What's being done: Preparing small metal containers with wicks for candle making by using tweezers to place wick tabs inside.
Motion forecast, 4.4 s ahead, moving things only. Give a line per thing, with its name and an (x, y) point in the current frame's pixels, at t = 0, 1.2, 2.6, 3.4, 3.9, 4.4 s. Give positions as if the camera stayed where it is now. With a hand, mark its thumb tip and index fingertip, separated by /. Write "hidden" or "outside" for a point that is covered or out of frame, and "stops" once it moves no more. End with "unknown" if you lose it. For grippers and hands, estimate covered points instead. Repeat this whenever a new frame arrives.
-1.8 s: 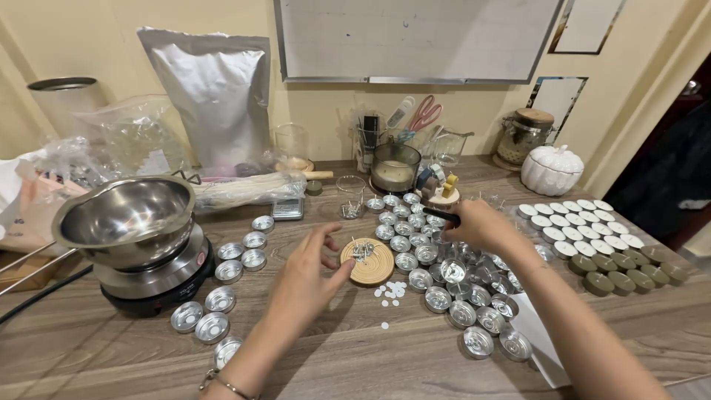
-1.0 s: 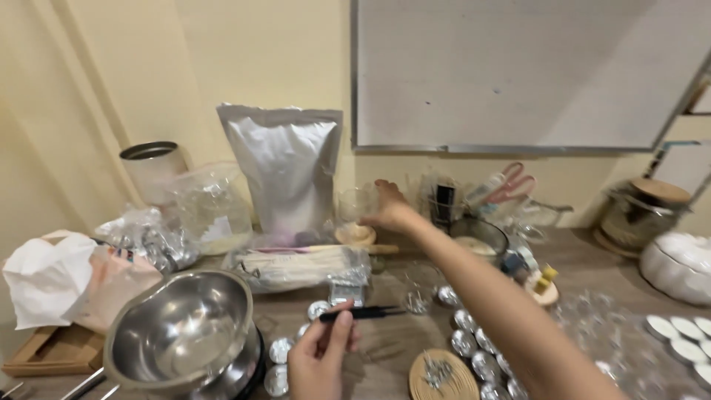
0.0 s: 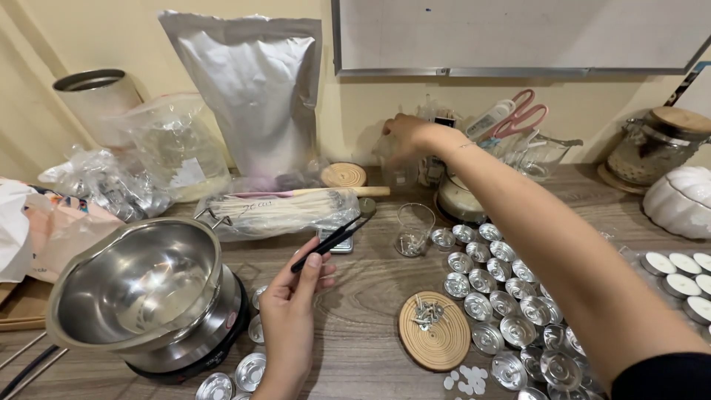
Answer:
black tweezers: (331, 241) (331, 247) (342, 251) stops
clear plastic beaker: (399, 162) (367, 157) stops
pink spatula with wooden handle: (311, 192) (295, 191) (405, 95) (411, 105) (417, 105) (419, 105)
left hand: (313, 258)/(317, 239) (316, 260)/(318, 242) (325, 261)/(329, 246) stops
right hand: (391, 170)/(387, 132) (352, 188)/(352, 186) (395, 101)/(396, 113) (407, 99)/(407, 119) (417, 102)/(419, 109) (414, 104)/(417, 122)

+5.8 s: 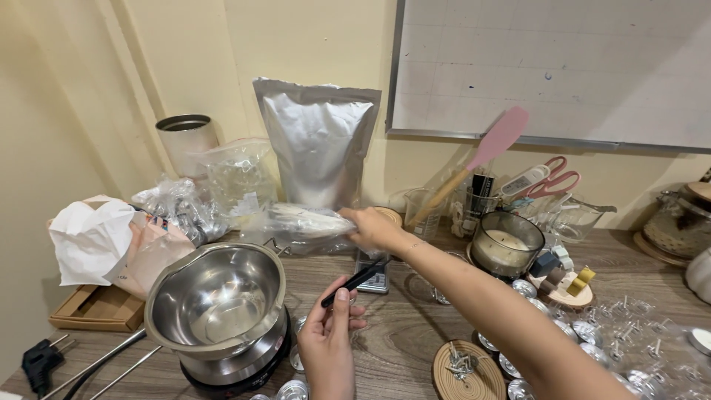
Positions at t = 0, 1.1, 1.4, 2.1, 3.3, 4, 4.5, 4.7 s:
black tweezers: (355, 281) (354, 281) (353, 280) (347, 281) (338, 300) (383, 333) (376, 298) (391, 309)
clear plastic beaker: (421, 212) (421, 212) (421, 212) (421, 212) (421, 212) (428, 218) (430, 213) (436, 216)
pink spatula with wooden handle: (469, 168) (469, 168) (469, 168) (469, 168) (469, 168) (469, 168) (458, 152) (464, 157)
plastic bag of long wicks: (302, 226) (304, 241) stops
wood slice coaster with dark bark: (387, 216) (387, 216) (372, 221) (373, 217) (392, 350) (398, 346) (392, 311) (406, 323)
left hand: (342, 292)/(344, 277) (339, 293)/(341, 277) (339, 293)/(341, 277) (333, 292)/(334, 279) (331, 293)/(342, 293) (407, 391)/(362, 325) (405, 351)/(356, 287) (417, 361)/(370, 287)
right hand: (344, 235)/(336, 217) (370, 254)/(366, 232) (378, 230)/(378, 209) (364, 229)/(372, 193) (418, 231)/(428, 234) (414, 212)/(438, 185) (414, 209)/(434, 168) (418, 212)/(436, 173)

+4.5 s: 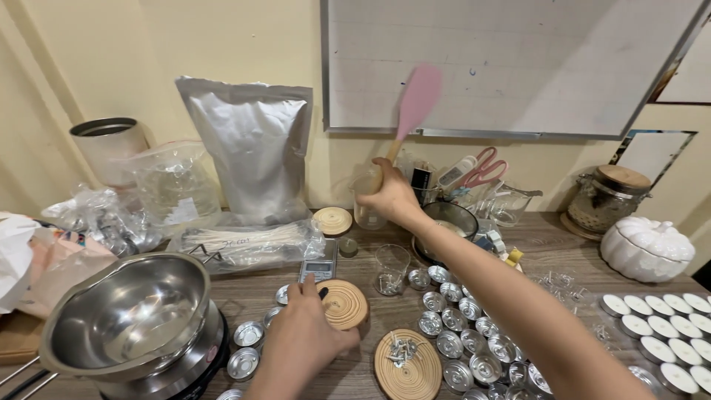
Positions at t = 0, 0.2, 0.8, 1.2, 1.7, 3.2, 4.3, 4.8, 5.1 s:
black tweezers: (322, 293) (339, 302) (357, 295) (339, 255) (349, 298) hidden hidden hidden (306, 237)
pink spatula with wooden handle: (398, 142) (403, 147) (409, 160) (414, 151) (413, 150) (411, 163) stops
wood slice coaster with dark bark: (339, 304) (353, 314) (374, 304) (353, 266) (362, 313) (342, 334) stops
small digital scale: (319, 262) (319, 262) (319, 262) (319, 262) (319, 262) (319, 262) (329, 266) (328, 261) (314, 226)
left hand: (351, 342)/(303, 284) (364, 350)/(318, 283) (383, 340)/(344, 278) (363, 301)/(322, 239) (373, 349)/(333, 284) (332, 280)/(303, 270) (344, 285)/(291, 248) (331, 273)/(282, 270) (333, 240)/(286, 235)
right hand: (360, 201)/(378, 160) (364, 204)/(382, 164) (370, 211)/(389, 177) (369, 198)/(390, 166) (370, 197)/(391, 168) (372, 220)/(372, 206) (357, 217)/(356, 213) (315, 234)/(329, 205) (319, 248)/(325, 227)

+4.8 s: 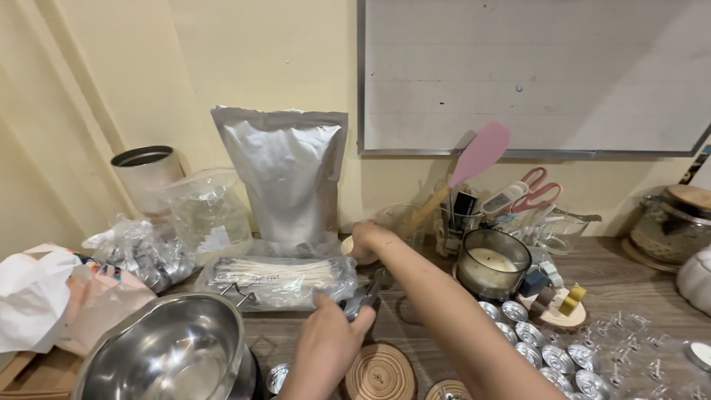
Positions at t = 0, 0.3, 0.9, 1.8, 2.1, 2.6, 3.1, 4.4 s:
black tweezers: hidden (343, 271) hidden hidden hidden hidden (353, 240) (332, 388)
clear plastic beaker: (399, 227) (399, 227) (399, 227) (399, 227) (399, 227) (399, 227) (399, 227) (382, 287)
pink spatula with wooden handle: (449, 186) (449, 186) (449, 186) (449, 186) (449, 186) (449, 186) (449, 186) (448, 204)
pale wood slice coaster: (352, 247) (362, 254) (386, 272) (417, 250) (420, 235) (417, 237) (391, 267) outside
small digital scale: (364, 296) (352, 261) (360, 233) (375, 244) (379, 244) (367, 248) hidden hidden
left hand: (368, 309)/(316, 302) (372, 275)/(321, 268) (375, 246)/(337, 231) (366, 247)/(361, 256) (391, 270)/(370, 261) (376, 266)/(353, 256) (370, 246)/(367, 267) outside
right hand: (347, 260)/(360, 228) (351, 274)/(356, 251) (389, 303)/(379, 244) (418, 274)/(404, 220) (414, 257)/(412, 212) (409, 259)/(415, 209) (397, 255)/(407, 218) (394, 289)/(398, 250)

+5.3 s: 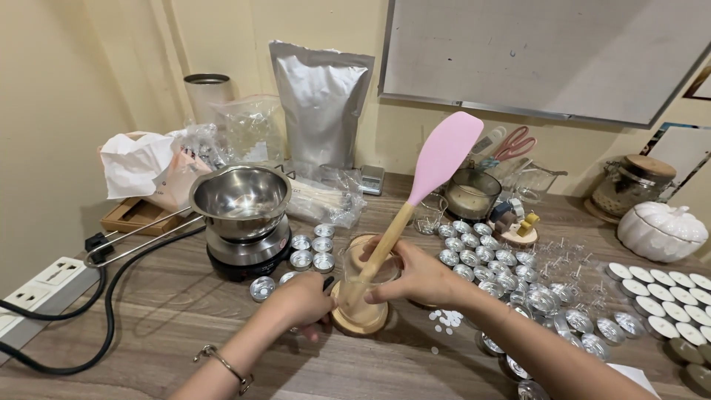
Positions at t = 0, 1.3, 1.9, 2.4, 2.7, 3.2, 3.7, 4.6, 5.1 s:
pink spatula with wooden handle: (410, 207) (494, 95) (477, 104) (473, 107) (478, 106) (456, 112) (460, 118) stops
left hand: (338, 300)/(322, 309) (364, 310)/(336, 242) (352, 302)/(339, 252) (355, 301)/(338, 256) (354, 305)/(335, 254) (358, 307)/(338, 255) (356, 307)/(337, 258) (367, 306)/(340, 256) (362, 313)/(345, 269)
right hand: (369, 299)/(362, 253) (485, 90)/(489, 99) (470, 101)/(476, 112) (463, 104)/(471, 114) (470, 108)/(474, 118) (449, 118)/(456, 126) (454, 124)/(462, 128) (450, 139)/(457, 147) (419, 136)/(422, 135)

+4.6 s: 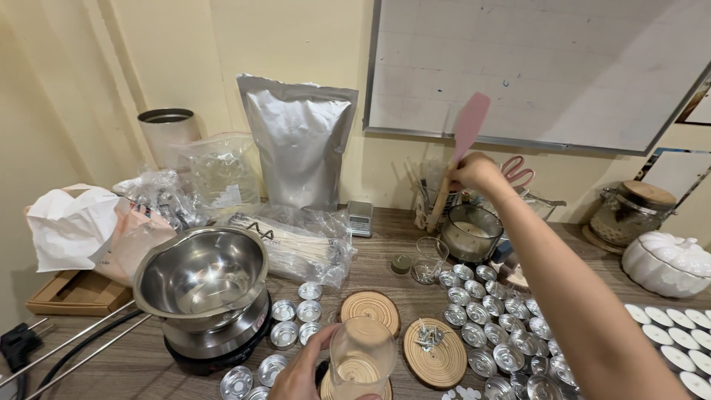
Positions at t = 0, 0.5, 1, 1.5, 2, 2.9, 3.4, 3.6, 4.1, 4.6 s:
black tweezers: (321, 372) (322, 374) (322, 376) (316, 382) (275, 362) (275, 374) (279, 373) (272, 373) (292, 283) (305, 244)
clear plastic beaker: (362, 358) (368, 358) (360, 359) (352, 360) (315, 342) (315, 347) (317, 345) (311, 345) (321, 266) (327, 243)
plastic bag of long wicks: (293, 242) (293, 242) (293, 242) (293, 242) (293, 242) (259, 234) stops
wood slice coaster with dark bark: (369, 313) (369, 313) (369, 313) (369, 313) (363, 314) (359, 294) (359, 294) (357, 297) (324, 268) (333, 270)
left hand: (368, 392)/(331, 321) (361, 391)/(338, 332) (370, 390)/(335, 325) (367, 394)/(332, 323) (340, 366)/(297, 307) (336, 371)/(300, 318) (340, 371)/(300, 314) (338, 363)/(294, 313) (344, 288)/(298, 250) (344, 255)/(308, 233)
right hand: (445, 172)/(453, 179) (411, 167)/(413, 165) (437, 165)/(439, 157) (376, 290)/(371, 279) (390, 353)/(349, 302) (302, 260)/(302, 226) (328, 255)/(323, 215) (380, 329)/(337, 275) (339, 279)/(325, 244) (378, 305)/(371, 293)

